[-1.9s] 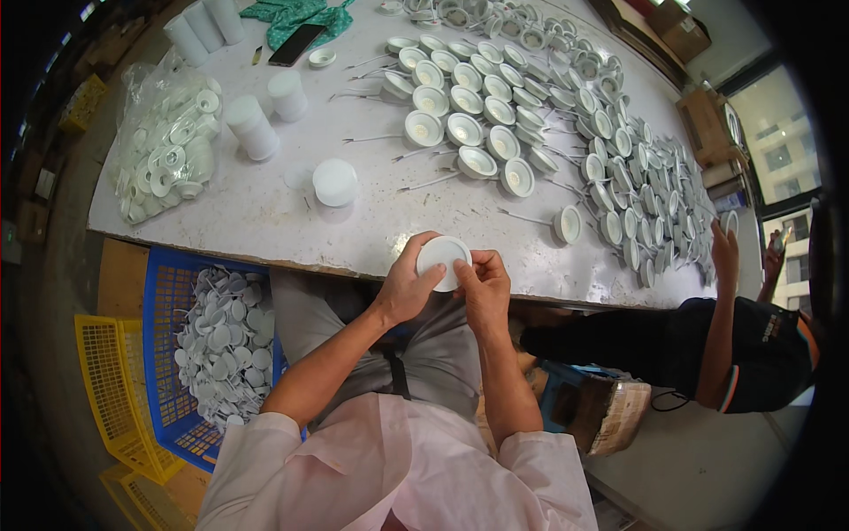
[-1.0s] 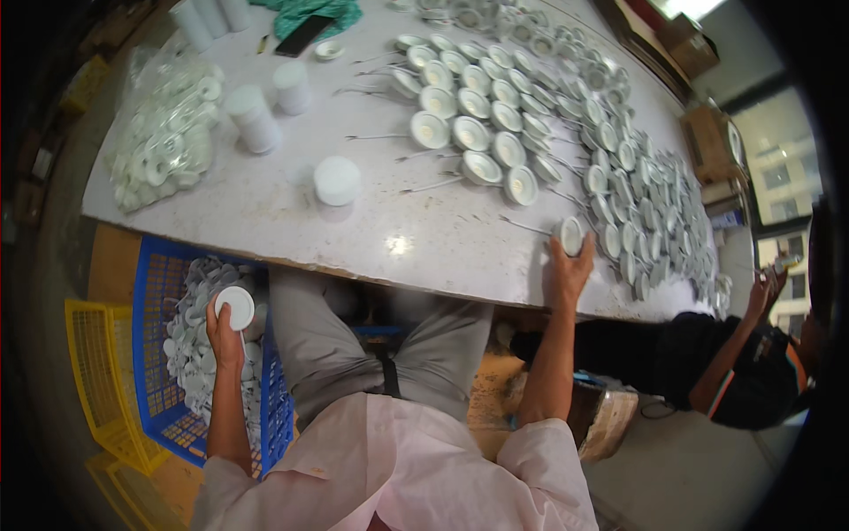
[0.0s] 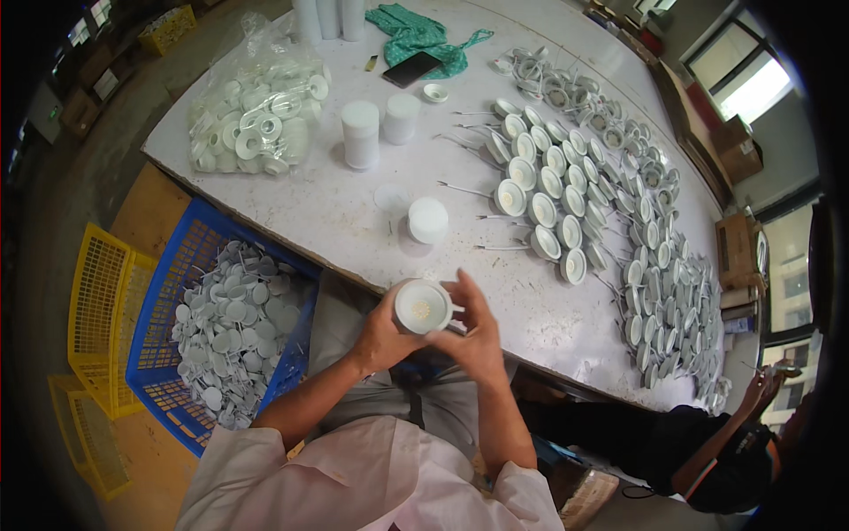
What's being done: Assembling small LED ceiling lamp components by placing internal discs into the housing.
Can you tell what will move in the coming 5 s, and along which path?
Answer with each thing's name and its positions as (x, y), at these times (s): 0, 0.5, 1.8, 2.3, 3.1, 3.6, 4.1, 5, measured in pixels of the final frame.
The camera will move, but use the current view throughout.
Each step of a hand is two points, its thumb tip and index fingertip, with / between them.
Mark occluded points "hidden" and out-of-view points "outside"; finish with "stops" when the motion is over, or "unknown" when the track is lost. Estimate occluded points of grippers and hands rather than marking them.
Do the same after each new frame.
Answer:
white round LED lamp housing: (422, 307) (394, 304) (466, 300) (484, 309) (480, 308) (483, 311) (385, 309) hidden
white round LED lamp housing: hidden hidden hidden (609, 319) (609, 319) (609, 319) (609, 319) (572, 323)
translucent white diffuser disc: hidden (428, 223) (520, 290) (475, 308) (469, 306) (471, 308) (370, 306) hidden
left hand: (431, 333)/(416, 280) (407, 330)/(389, 285) (456, 325)/(451, 280) (476, 323)/(471, 283) (467, 308)/(463, 282) (469, 313)/(465, 284) (376, 316)/(371, 283) (266, 326)/(261, 314)
right hand: (429, 323)/(459, 277) (434, 228)/(437, 248) (525, 303)/(519, 301) (488, 332)/(489, 314) (479, 334)/(480, 317) (477, 337)/(478, 319) (521, 330)/(549, 311) (542, 324)/(597, 312)

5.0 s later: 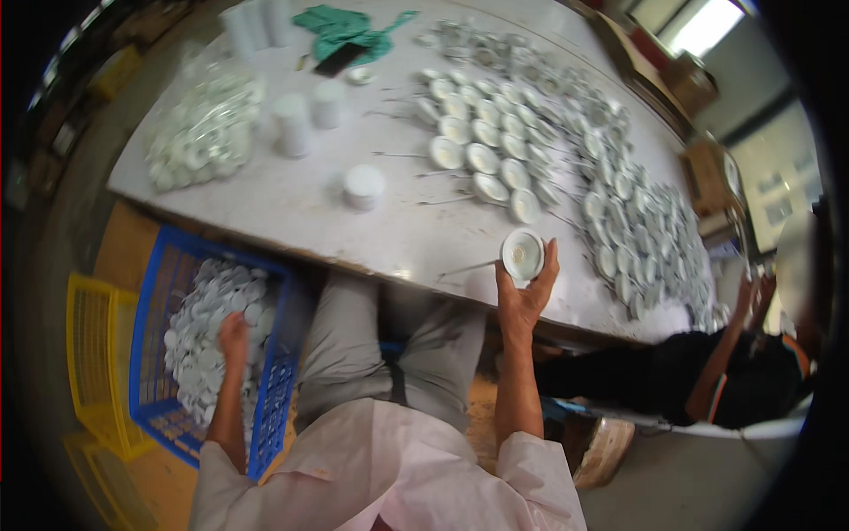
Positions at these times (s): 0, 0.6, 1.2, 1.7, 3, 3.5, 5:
white round LED lamp housing: (523, 255) (329, 297) (334, 302) (345, 313) (420, 281) (418, 279) hidden
white round LED lamp housing: hidden hidden hidden hidden hidden (568, 262) (351, 284)
translucent white diffuser disc: hidden (355, 180) (366, 177) (401, 190) (420, 281) (418, 278) hidden
left hand: (239, 331)/(233, 322) (352, 314)/(332, 282) (353, 328)/(338, 291) (362, 339)/(344, 294) (416, 279)/(416, 256) (414, 276)/(415, 257) (367, 308)/(339, 262)
right hand: (494, 263)/(547, 239) (361, 258)/(381, 219) (383, 166)/(391, 177) (416, 193)/(416, 200) (434, 310)/(424, 288) (433, 308)/(421, 286) (349, 310)/(356, 246)

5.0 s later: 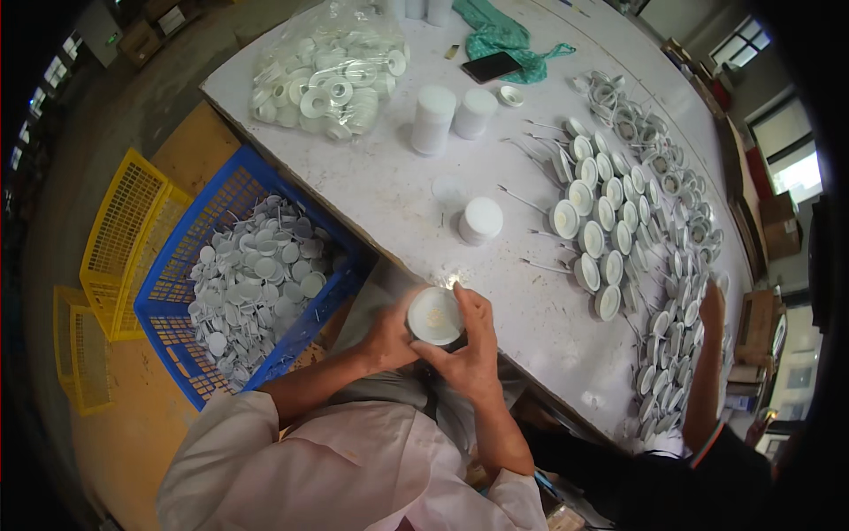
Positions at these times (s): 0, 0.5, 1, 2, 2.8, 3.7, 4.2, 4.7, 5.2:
white round LED lamp housing: (435, 316) (360, 322) (372, 328) (397, 322) (477, 313) (492, 326) (488, 329) (389, 294) hidden
translucent white diffuser disc: (450, 190) hidden hidden (454, 226) (516, 321) (491, 325) (487, 328) (371, 288) hidden
left hand: (437, 341)/(430, 288) (379, 346)/(355, 300) (385, 354)/(367, 306) (410, 349)/(396, 303) (469, 339)/(470, 294) (479, 337)/(490, 303) (474, 333)/(486, 305) (373, 288)/(371, 274) (228, 265)/(223, 270)
right hand: (421, 340)/(459, 286) (395, 194)/(428, 164) (406, 216)/(422, 187) (468, 228)/(469, 209) (527, 334)/(533, 324) (484, 352)/(484, 338) (490, 355)/(493, 335) (525, 372)/(538, 355) (613, 356)/(639, 367)

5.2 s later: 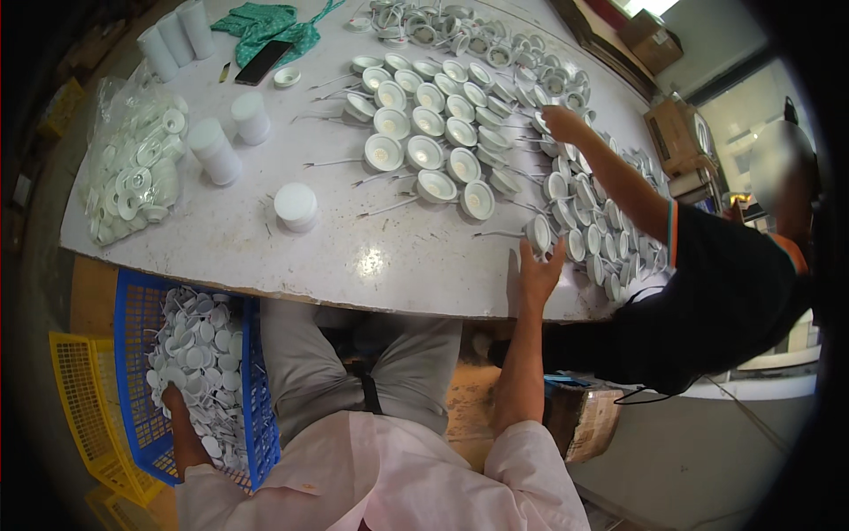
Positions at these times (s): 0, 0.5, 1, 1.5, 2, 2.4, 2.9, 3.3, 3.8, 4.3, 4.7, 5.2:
white round LED lamp housing: (539, 235) (471, 246) (270, 328) (283, 348) (291, 346) (293, 348) (305, 334) (341, 315) (359, 302) (366, 294) (352, 297) (197, 355)
translucent white diffuser disc: hidden hidden (290, 201) (302, 196) (308, 197) (309, 195) (360, 207) (406, 233) (384, 291) (367, 290) (355, 293) (199, 354)
left hand: (170, 374)/(171, 381) (317, 344)/(304, 307) (311, 343)/(294, 311) (324, 366)/(307, 327) (329, 365)/(313, 324) (329, 367)/(314, 327) (337, 356)/(321, 311) (361, 334)/(342, 283) (380, 316)/(358, 265) (373, 298)/(360, 262) (357, 299)/(348, 266) (192, 351)/(196, 341)
right hand: (525, 245)/(561, 240) (459, 258)/(501, 224) (303, 277)/(313, 229) (311, 194)/(319, 188) (325, 187)/(324, 187) (324, 187)/(324, 180) (374, 209)/(373, 199) (420, 232)/(419, 231) (398, 280)/(396, 277) (379, 284)/(385, 276) (366, 287)/(377, 287) (367, 281)/(368, 273)

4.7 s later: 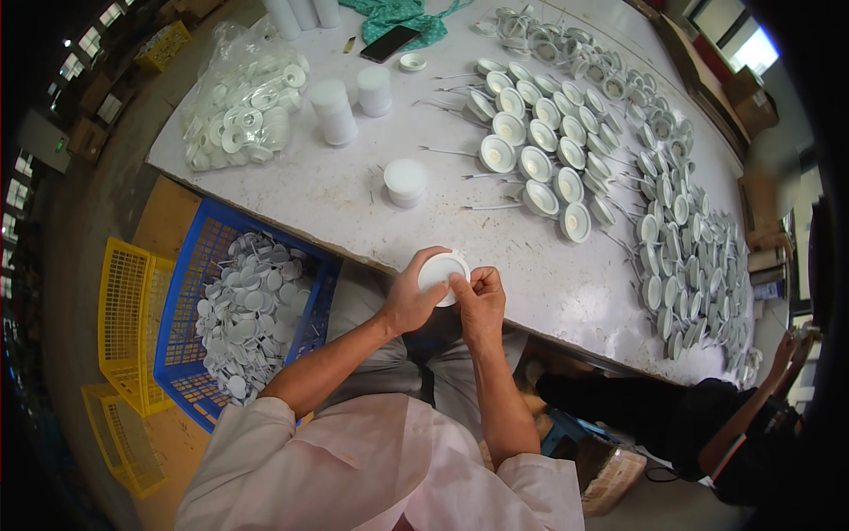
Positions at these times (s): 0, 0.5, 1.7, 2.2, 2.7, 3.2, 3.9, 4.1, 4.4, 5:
white round LED lamp housing: (443, 279) (263, 297) hidden hidden hidden hidden hidden hidden hidden hidden
white round LED lamp housing: hidden hidden (622, 260) (569, 275) (469, 283) (462, 291) (452, 288) (448, 289) (442, 289) (433, 282)
translucent white diffuser disc: (443, 279) (262, 297) hidden hidden hidden hidden hidden hidden hidden hidden
left hand: (442, 285)/(442, 252) (256, 293)/(263, 285) (396, 329)/(402, 324) (492, 327)/(499, 267) (473, 323)/(472, 248) (463, 330)/(464, 249) (453, 314)/(460, 258) (445, 287)/(457, 261) (439, 281)/(451, 263) (434, 293)/(439, 257)
right hand: (453, 277)/(464, 281) (456, 272)/(458, 265) (605, 258)/(641, 263) (546, 284)/(608, 269) (471, 317)/(509, 269) (476, 289)/(480, 271) (470, 282)/(472, 273) (465, 287)/(469, 274) (457, 286)/(464, 274) (456, 279)/(462, 266)

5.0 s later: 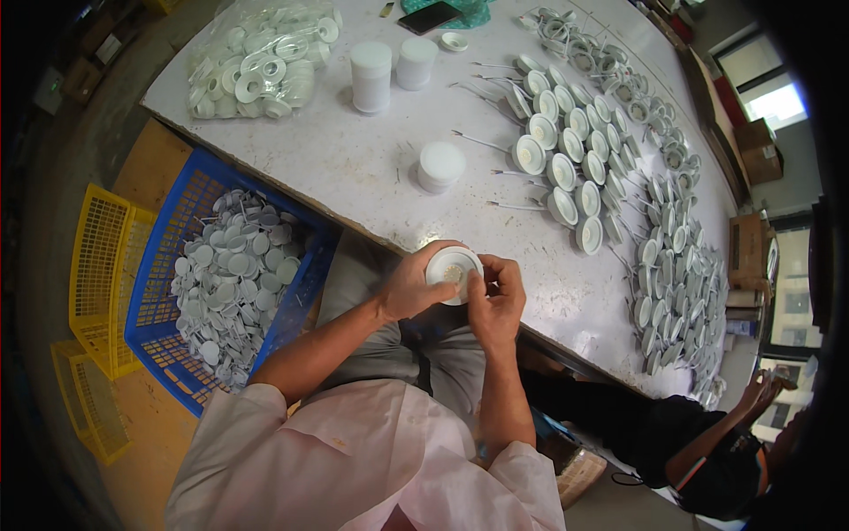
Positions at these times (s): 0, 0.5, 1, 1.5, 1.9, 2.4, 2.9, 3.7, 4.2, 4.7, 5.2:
white round LED lamp housing: (454, 275) (422, 275) (417, 275) (452, 256) (470, 268) (469, 270) (468, 274) (254, 255) hidden hidden hidden
white round LED lamp housing: hidden hidden hidden hidden hidden (627, 293) (627, 293) (625, 290) (604, 287) (439, 269) (493, 203)
translucent white diffuser disc: (442, 161) (444, 161) (480, 174) (507, 255) (476, 269) (473, 271) (472, 275) (254, 255) hidden hidden hidden
left hand: (454, 286)/(462, 249) (427, 312)/(423, 243) (423, 311)/(416, 248) (459, 295)/(452, 229) (478, 292)/(473, 241) (471, 279)/(471, 242) (467, 271)/(473, 248) (255, 258)/(249, 245) (276, 265)/(276, 257) (438, 305)/(431, 235) (485, 244)/(477, 174)
right hand: (477, 275)/(485, 262) (467, 167)/(482, 165) (492, 171)/(490, 181) (511, 256)/(510, 254) (485, 274)/(487, 267) (477, 273)/(484, 265) (476, 276)/(488, 275) (611, 288)/(639, 297) (577, 291)/(622, 293) (440, 292)/(481, 253) (470, 163)/(470, 166)

